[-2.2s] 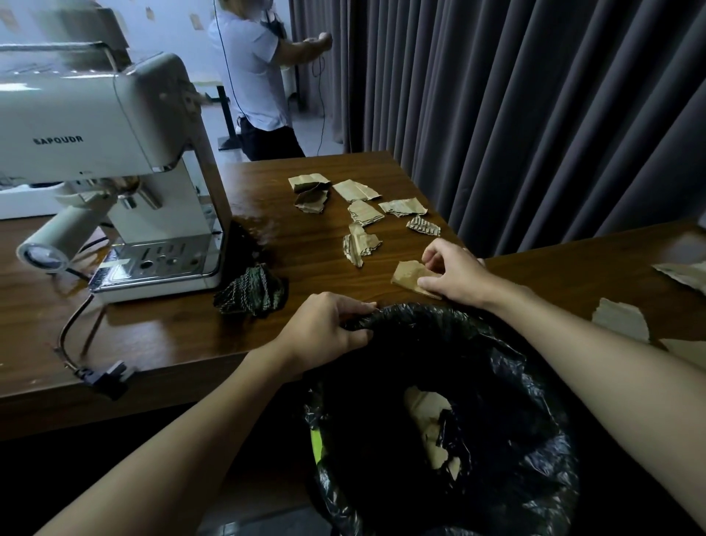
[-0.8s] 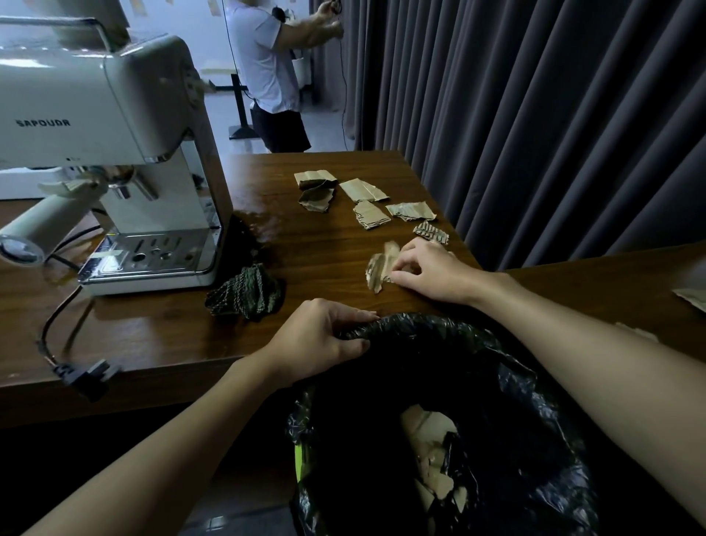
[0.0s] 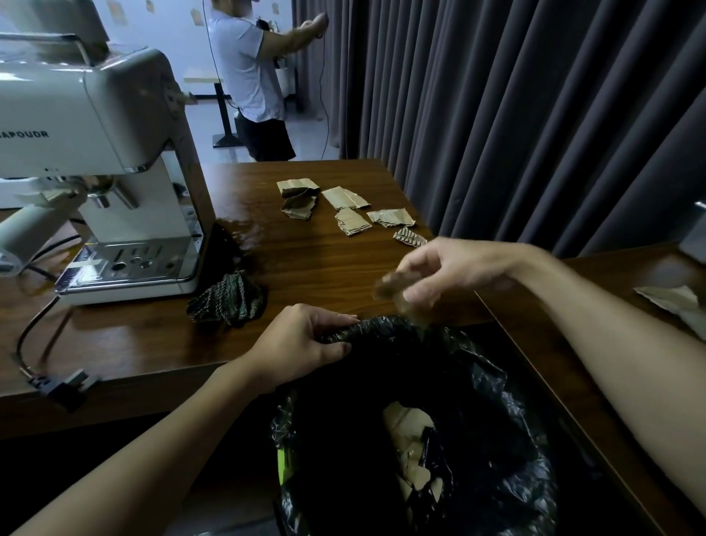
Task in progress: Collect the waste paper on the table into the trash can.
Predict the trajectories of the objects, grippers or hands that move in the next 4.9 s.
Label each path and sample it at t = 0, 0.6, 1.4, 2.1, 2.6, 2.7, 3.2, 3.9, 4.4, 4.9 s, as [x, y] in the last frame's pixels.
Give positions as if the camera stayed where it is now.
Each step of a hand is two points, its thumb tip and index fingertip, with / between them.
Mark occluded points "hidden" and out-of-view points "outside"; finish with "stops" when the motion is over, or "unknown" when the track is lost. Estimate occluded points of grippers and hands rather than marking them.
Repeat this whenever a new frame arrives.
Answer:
trash can with black liner: [414, 433] [417, 428] [413, 434] [414, 414] [414, 423] [413, 424] [409, 436] [369, 426] [370, 422] [365, 437]
small corrugated cardboard scrap: [409, 238] [405, 241] [407, 333] hidden hidden hidden hidden hidden hidden hidden
torn tan cardboard scrap: [390, 218] [390, 218] [390, 218] [390, 218] [414, 265] [412, 269] [413, 318] hidden hidden hidden
ribbed cardboard scrap: [352, 221] [352, 221] [352, 221] [352, 221] [352, 221] [352, 221] [352, 221] [352, 221] [359, 269] [377, 264]
left hand: [347, 348]/[357, 318] [347, 346]/[356, 317] [348, 347]/[357, 320] [348, 346]/[358, 317] [350, 346]/[358, 317] [350, 347]/[358, 318] [345, 351]/[357, 319] [321, 345]/[335, 325] [315, 333]/[326, 314] [318, 339]/[329, 324]
right hand: [405, 294]/[394, 291] [404, 257]/[412, 232] [415, 299]/[394, 296] [384, 238]/[388, 216] [403, 255]/[405, 258] [411, 261]/[405, 259] [415, 277]/[399, 265] [359, 253]/[358, 223] [366, 260]/[368, 262] [385, 260]/[385, 247]

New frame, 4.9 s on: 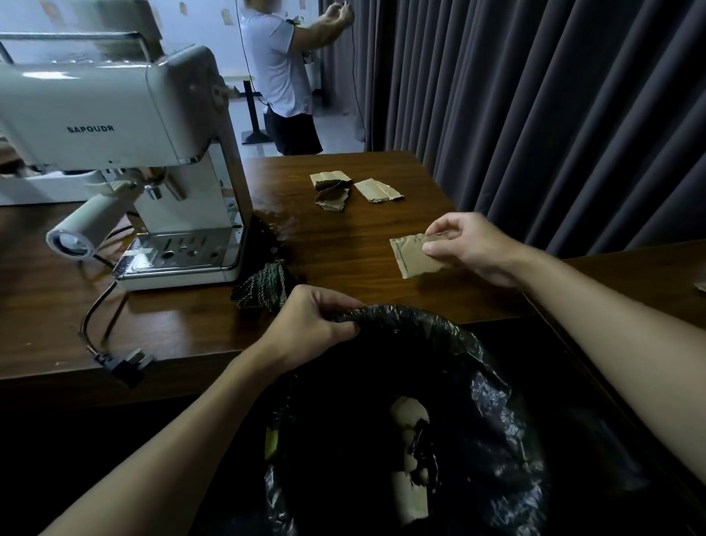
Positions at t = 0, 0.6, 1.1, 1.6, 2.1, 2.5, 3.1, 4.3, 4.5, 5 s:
trash can with black liner: [405, 425] [402, 418] [391, 392] [393, 410] [393, 422] [389, 415] [375, 399] [378, 407] [373, 389] [366, 377]
rectangular cardboard scrap: [378, 191] [378, 191] [378, 191] [379, 221] [427, 261] [350, 449] hidden hidden hidden hidden
right hand: [423, 251]/[422, 237] [380, 246]/[372, 233] [368, 215]/[376, 192] [382, 226]/[384, 222] [425, 253]/[413, 238] [376, 242]/[366, 229] [333, 212]/[332, 198] [363, 231]/[357, 216] [341, 216]/[341, 186] [325, 206]/[331, 178]

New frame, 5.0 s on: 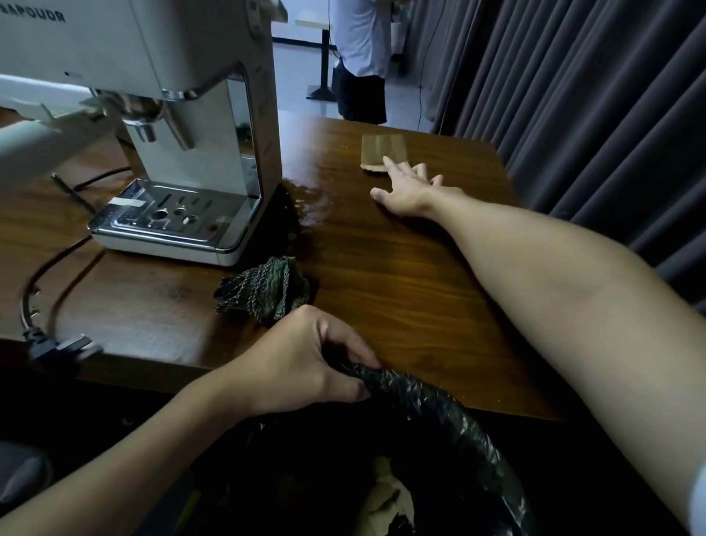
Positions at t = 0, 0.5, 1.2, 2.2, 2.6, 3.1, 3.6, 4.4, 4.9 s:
trash can with black liner: [359, 462] [357, 446] [350, 487] outside outside outside outside outside outside
folded cardboard scrap: [384, 151] [383, 150] [378, 187] outside hidden hidden hidden hidden hidden
left hand: [366, 390]/[380, 368] [369, 391]/[383, 366] [370, 390]/[383, 369] [419, 438]/[430, 426] outside outside [635, 519]/outside [635, 518]/[681, 525] [652, 510]/[694, 528]
right hand: [369, 191]/[385, 158] [376, 176]/[390, 151] [378, 184]/[375, 192] [530, 485]/[547, 418] outside outside outside outside outside

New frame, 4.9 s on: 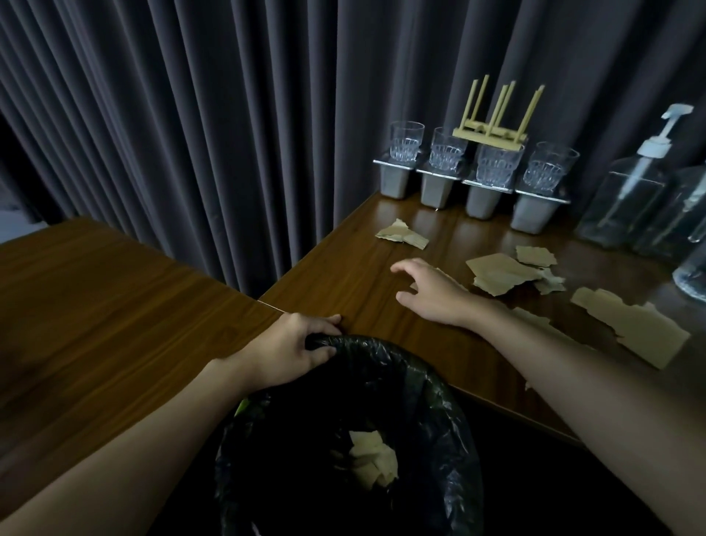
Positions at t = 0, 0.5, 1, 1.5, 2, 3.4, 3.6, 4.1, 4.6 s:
trash can with black liner: [350, 442] [348, 422] [356, 443] [376, 466] [410, 478] outside outside outside [502, 534]
bent jagged cardboard scrap: [402, 234] [380, 238] [377, 275] [400, 461] hidden hidden hidden hidden hidden
angular cardboard scrap: [452, 279] [452, 279] [452, 279] [452, 279] [438, 303] hidden hidden hidden hidden
long cardboard scraps: [541, 324] [541, 324] [541, 324] [541, 324] [541, 324] [541, 324] [552, 362] [573, 355] outside
left hand: [334, 350]/[348, 338] [334, 348]/[351, 334] [335, 351]/[350, 335] [349, 360]/[363, 343] [377, 372]/[388, 356] [452, 406]/[462, 391] [459, 411]/[472, 397] [459, 411]/[468, 393] [459, 408]/[466, 389]
right hand: [395, 291]/[390, 265] [388, 252]/[390, 236] [378, 286]/[382, 261] [410, 334]/[395, 310] [455, 315]/[449, 306] [573, 364]/[580, 333] [564, 372]/[576, 328] [596, 350]/[592, 341] [542, 335]/[532, 305]

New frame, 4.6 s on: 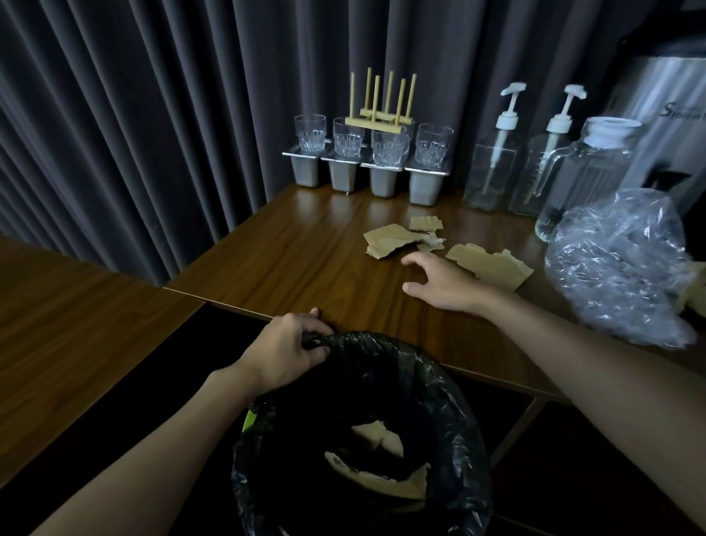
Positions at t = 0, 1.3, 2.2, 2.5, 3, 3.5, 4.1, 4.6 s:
trash can with black liner: [362, 440] [366, 443] [366, 443] [365, 444] [385, 442] [367, 427] [357, 411] [365, 440]
wide creased cardboard scrap: [390, 240] [395, 285] [377, 482] [377, 482] [377, 482] hidden hidden hidden
small pale cardboard scrap: [431, 242] hidden [416, 286] [412, 298] [413, 297] hidden hidden hidden
small rectangular cardboard scrap: [426, 223] [426, 223] [426, 223] [426, 223] [426, 223] [426, 223] [398, 238] [384, 293]
left hand: [329, 348]/[338, 334] [328, 350]/[341, 335] [330, 353]/[342, 338] [329, 352]/[341, 337] [345, 354]/[353, 341] [345, 347]/[356, 334] [348, 346]/[361, 332] [344, 350]/[355, 335]
right hand: [403, 283]/[400, 260] [402, 292]/[416, 256] [417, 296]/[412, 277] [413, 304]/[407, 283] [412, 302]/[404, 281] [413, 270]/[408, 254] [405, 238]/[404, 226] [388, 288]/[379, 277]

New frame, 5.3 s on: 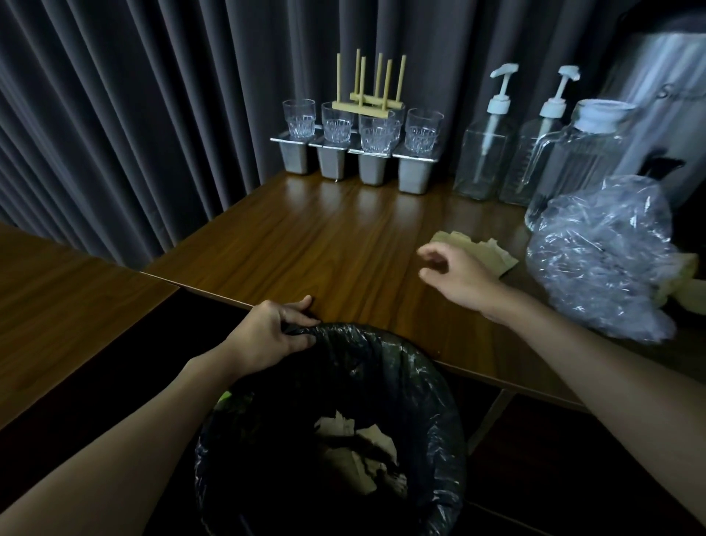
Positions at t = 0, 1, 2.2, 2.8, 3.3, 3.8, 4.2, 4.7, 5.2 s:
trash can with black liner: [331, 437] [331, 429] [409, 443] [429, 458] [444, 467] [443, 455] [442, 455] [436, 457] [426, 485]
large jagged cardboard scrap: [487, 255] [391, 285] [411, 479] hidden hidden hidden hidden hidden hidden
small tan cardboard scrap: [446, 239] [446, 239] [420, 276] [459, 323] hidden hidden hidden hidden hidden
crumpled clear plastic bag with paper scraps: [601, 254] [601, 254] [601, 254] [601, 254] [592, 252] [531, 265] [514, 272] [519, 255] [431, 481]
left hand: [314, 340]/[325, 324] [313, 341]/[321, 325] [372, 352]/[381, 339] [397, 355]/[405, 342] [419, 360]/[429, 346] [421, 360]/[433, 346] [421, 360]/[435, 349] [420, 360]/[435, 353] [419, 366]/[430, 354]
right hand: [418, 268]/[416, 250] [415, 276]/[414, 264] [424, 278]/[424, 282] [454, 315]/[444, 299] [618, 264]/[685, 238] [524, 303]/[568, 264] [506, 321]/[533, 300] [575, 304]/[575, 256] [502, 498]/[464, 478]

